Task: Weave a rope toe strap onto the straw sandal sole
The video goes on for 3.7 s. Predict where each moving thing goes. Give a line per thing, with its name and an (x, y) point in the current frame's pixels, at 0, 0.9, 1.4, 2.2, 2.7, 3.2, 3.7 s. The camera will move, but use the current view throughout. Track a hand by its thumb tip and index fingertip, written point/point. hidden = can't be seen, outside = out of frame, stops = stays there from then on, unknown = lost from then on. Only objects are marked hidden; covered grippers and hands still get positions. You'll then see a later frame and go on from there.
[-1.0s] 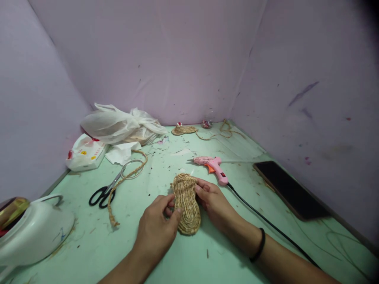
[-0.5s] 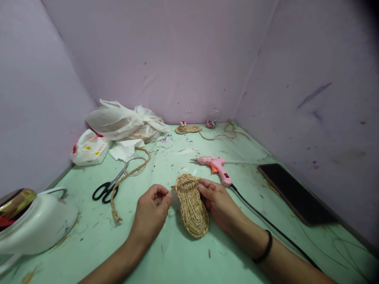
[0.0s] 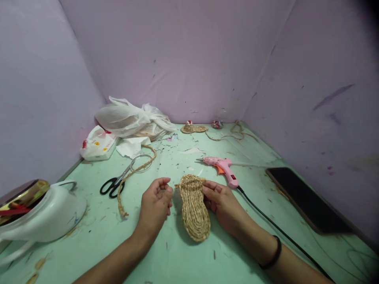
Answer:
woven straw sandal sole with rope strap: (194, 207) (191, 195) (187, 206) (188, 204) (184, 208) stops
left hand: (173, 187)/(170, 182) (182, 197)/(177, 190) (196, 221)/(183, 207) (189, 215)/(184, 200) (186, 218)/(182, 202) (186, 219)/(182, 202) (187, 220)/(182, 206)
right hand: (199, 187)/(193, 184) (203, 185)/(210, 180) (208, 202)/(207, 196) (211, 191)/(206, 191) (191, 201)/(186, 195) (193, 215)/(184, 199) (193, 211)/(185, 204)

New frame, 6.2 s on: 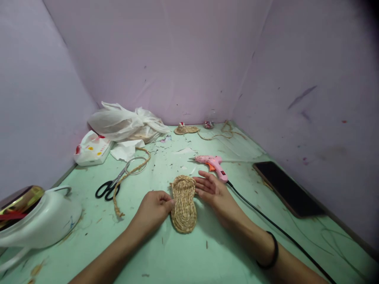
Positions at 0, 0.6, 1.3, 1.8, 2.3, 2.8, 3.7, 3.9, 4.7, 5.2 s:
woven straw sandal sole with rope strap: (184, 204) (190, 209) (191, 212) (190, 213) (192, 223) (193, 222) (192, 221) (194, 222) (191, 217) (176, 226)
left hand: (176, 201)/(173, 209) (171, 198)/(170, 203) (172, 193)/(172, 189) (175, 196)/(174, 197) (175, 202)/(176, 201) (179, 201)/(178, 203) (177, 199)/(177, 193) (177, 195)/(173, 185) (170, 199)/(170, 196) (171, 199)/(171, 204)
right hand: (198, 191)/(199, 174) (193, 195)/(196, 177) (193, 196)/(193, 179) (190, 197)/(190, 180) (185, 203)/(189, 184) (187, 203)/(189, 184) (186, 203)/(188, 184) (186, 204)/(188, 183) (184, 204)/(185, 192) (180, 217)/(180, 199)

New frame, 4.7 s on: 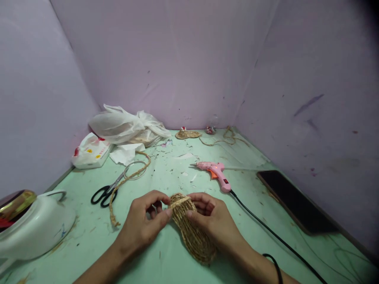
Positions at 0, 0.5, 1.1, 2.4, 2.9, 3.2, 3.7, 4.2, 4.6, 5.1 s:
woven straw sandal sole with rope strap: (192, 230) (175, 241) (168, 244) (186, 219) (178, 212) (168, 223) (168, 209) (176, 211) (183, 206) (183, 201)
left hand: (170, 209)/(170, 205) (171, 209)/(171, 215) (158, 213)/(161, 213) (173, 203)/(173, 200) (174, 199)/(172, 205) (171, 204)/(173, 206) (165, 203)/(170, 206) (172, 217)/(181, 215) (115, 183)/(119, 182) (106, 194)/(108, 190)
right hand: (185, 214)/(186, 201) (180, 230)/(181, 210) (182, 232)/(180, 222) (189, 201)/(188, 192) (190, 200)/(194, 189) (187, 223)/(186, 199) (205, 188)/(204, 186) (194, 209)/(188, 195) (197, 205)/(190, 202) (206, 203)/(190, 199)

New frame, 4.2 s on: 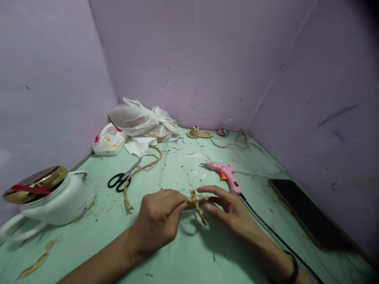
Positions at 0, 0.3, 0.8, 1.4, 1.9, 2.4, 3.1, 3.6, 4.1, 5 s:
woven straw sandal sole with rope strap: (189, 204) (194, 201) (195, 195) (194, 194) (199, 190) (199, 202) (200, 235) (209, 241) (207, 249) (205, 209)
black-handled scissors: (125, 177) (125, 177) (129, 174) (127, 176) (121, 169) (138, 165) (198, 205) (187, 195) (200, 202) (178, 189)
left hand: (186, 208)/(195, 207) (133, 171)/(137, 170) (124, 180)/(124, 177) (125, 180)/(124, 178) (116, 176)/(116, 174) (144, 159)/(139, 154) (205, 216)/(203, 203) (196, 208)/(186, 187) (203, 223)/(198, 199) (190, 199)/(177, 184)
right hand: (207, 204)/(201, 191) (209, 202)/(201, 198) (217, 201)/(203, 194) (215, 200)/(204, 193) (213, 194)/(208, 187) (212, 197)/(212, 192) (203, 209)/(206, 198) (210, 188)/(211, 193) (207, 189)/(204, 193) (206, 213)/(202, 196)

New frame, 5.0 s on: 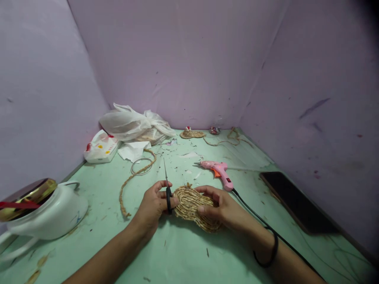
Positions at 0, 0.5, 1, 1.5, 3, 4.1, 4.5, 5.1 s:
woven straw sandal sole with rope strap: (197, 208) (208, 222) (210, 228) (208, 230) (208, 239) (207, 226) (204, 227) (205, 238)
black-handled scissors: (168, 191) (176, 205) (178, 213) (176, 217) (177, 222) (178, 213) (176, 215) (178, 222)
left hand: (182, 200)/(170, 186) (169, 216)/(179, 201) (167, 228)/(182, 202) (165, 231)/(183, 206) (158, 230)/(184, 216) (161, 222)/(186, 198) (157, 226)/(183, 204) (158, 232)/(186, 207)
right hand: (198, 212)/(195, 196) (201, 215)/(194, 204) (202, 222)/(191, 209) (201, 224)/(192, 214) (203, 238)/(193, 228) (200, 222)/(193, 216) (202, 228)/(191, 223) (198, 237)/(196, 233)

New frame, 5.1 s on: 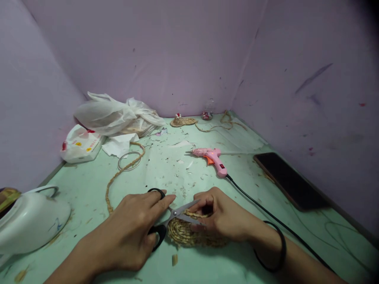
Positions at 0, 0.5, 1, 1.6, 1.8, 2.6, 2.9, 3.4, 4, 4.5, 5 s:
woven straw sandal sole with rope strap: (197, 232) (197, 235) (197, 238) (196, 242) (198, 242) (191, 201) (186, 208) (176, 189) (168, 181) stops
black-handled scissors: (169, 216) (167, 218) (166, 217) (167, 222) (167, 221) (123, 172) (115, 173) stops
pink hot glue gun: (211, 156) (211, 156) (211, 156) (211, 156) (211, 156) (211, 156) (211, 156) (208, 156) (214, 158) (209, 165) (201, 171)
left hand: (146, 231)/(176, 201) (142, 230)/(174, 206) (138, 227)/(172, 204) (138, 231)/(175, 208) (137, 233)/(174, 215) (135, 174)/(135, 175) unknown
right hand: (189, 233)/(187, 228) (192, 234)/(187, 228) (190, 236)/(184, 228) (191, 239)/(182, 231) (192, 240)/(182, 229) (191, 196)/(189, 181) (183, 206)/(182, 185) (214, 166)/(217, 168) (210, 179)/(206, 172) (203, 179)/(203, 170) (202, 181)/(195, 174)

